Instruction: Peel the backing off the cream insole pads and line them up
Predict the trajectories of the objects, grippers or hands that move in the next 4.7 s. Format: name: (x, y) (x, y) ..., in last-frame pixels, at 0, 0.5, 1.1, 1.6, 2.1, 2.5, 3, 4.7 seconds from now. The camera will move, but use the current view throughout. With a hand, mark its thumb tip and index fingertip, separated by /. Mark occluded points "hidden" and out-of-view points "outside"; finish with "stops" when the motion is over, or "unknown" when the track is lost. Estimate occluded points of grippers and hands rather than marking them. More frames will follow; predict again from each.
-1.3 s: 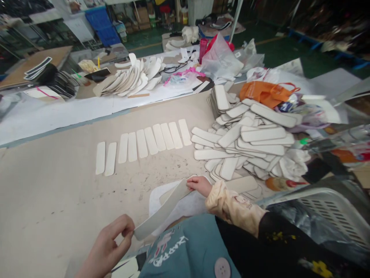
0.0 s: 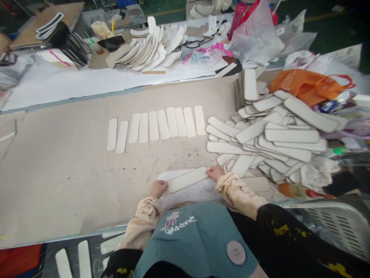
right hand: (207, 172)/(208, 175) (207, 172)/(208, 175) (208, 171)/(209, 174) (207, 170)/(209, 174) (207, 170)/(209, 174) (200, 175)/(200, 171) (198, 188)/(195, 175) unknown

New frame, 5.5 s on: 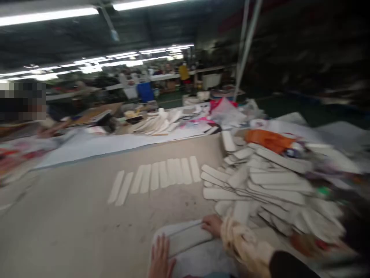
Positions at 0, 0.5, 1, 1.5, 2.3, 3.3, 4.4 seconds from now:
cream insole pad: (186, 238) (264, 159) stops
cream insole pad: (124, 188) (124, 188) (124, 188) (124, 188) (126, 187) (166, 247) (182, 230)
tan backing piece: (253, 240) (253, 240) (244, 246) (175, 237) (178, 230) (176, 217) (176, 217)
left hand: (174, 259)/(171, 238) (167, 253)/(164, 241) (173, 258)/(172, 247) (139, 232)/(139, 230) (123, 204)/(126, 206) (141, 254)/(135, 264) (159, 234)/(159, 240)

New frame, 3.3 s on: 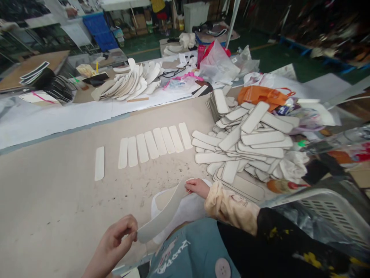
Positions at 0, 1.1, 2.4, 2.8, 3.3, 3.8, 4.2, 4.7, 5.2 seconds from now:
cream insole pad: (164, 215) (176, 193) (177, 193) (177, 192) (176, 193) stops
left hand: (137, 231)/(133, 240) (155, 200)/(156, 204) (157, 199)/(157, 203) (157, 199)/(157, 203) (157, 204)/(152, 204) stops
right hand: (185, 186)/(183, 189) (195, 184)/(198, 189) (195, 184)/(199, 188) (195, 184)/(199, 188) (194, 185)/(198, 189) (194, 185)/(199, 189) (193, 185)/(198, 187) (195, 185)/(198, 187) (188, 186)/(191, 181)

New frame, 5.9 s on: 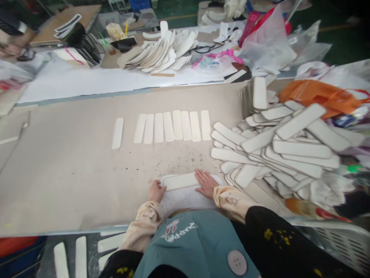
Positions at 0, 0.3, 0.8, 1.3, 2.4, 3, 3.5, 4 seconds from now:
cream insole pad: (183, 181) (182, 182) (188, 181) (184, 179) (194, 181) (296, 142) stops
tan backing piece: (265, 196) (265, 196) (265, 196) (265, 196) (265, 196) (249, 188) hidden hidden
left hand: (164, 187)/(161, 183) (163, 193)/(163, 187) (184, 192)/(183, 180) (177, 193)/(175, 180) (176, 188)/(173, 177) (177, 190)/(177, 182) (162, 186)/(163, 182) (136, 157)/(136, 157)
right hand: (196, 189)/(195, 175) (196, 189)/(194, 175) (196, 189)/(194, 175) (184, 194)/(182, 177) (206, 181)/(209, 179) (256, 194)/(259, 185) unknown

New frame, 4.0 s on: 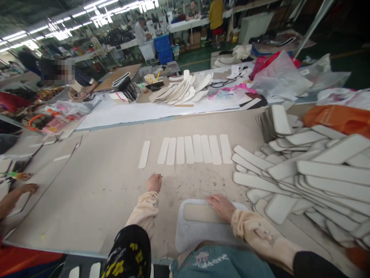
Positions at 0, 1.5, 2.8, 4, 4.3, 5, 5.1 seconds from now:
cream insole pad: (164, 151) (195, 218) (207, 212) stops
left hand: (161, 176)/(161, 176) (183, 217)/(179, 223) (185, 206)/(185, 210) stops

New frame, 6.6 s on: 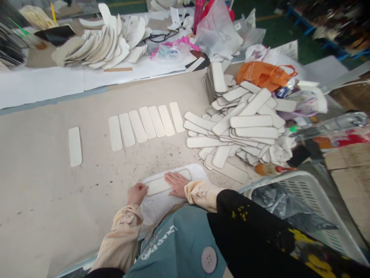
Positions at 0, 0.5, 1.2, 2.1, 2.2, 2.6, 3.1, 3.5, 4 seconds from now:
cream insole pad: (165, 183) (165, 184) (170, 182) (164, 189) (161, 192) (160, 182) (178, 184) (182, 183) (180, 175)
tan backing piece: (165, 182) (165, 183) (171, 181) (164, 189) (162, 191) (161, 181) (177, 183) (182, 182) (179, 175)
left hand: (146, 188)/(145, 191) (146, 193)/(145, 187) (165, 196)/(157, 184) (159, 194)/(160, 194) (155, 191)/(154, 190) (157, 179)/(155, 174) (174, 177)/(172, 173) (178, 175)/(177, 171) (167, 179)/(176, 178)
right hand: (170, 195)/(164, 180) (180, 188)/(177, 174) (182, 185)/(179, 172) (182, 189)/(179, 185) (180, 196)/(178, 191) (171, 181)/(169, 167) (176, 164)/(174, 160) (180, 163)/(180, 160) (188, 154)/(189, 148)

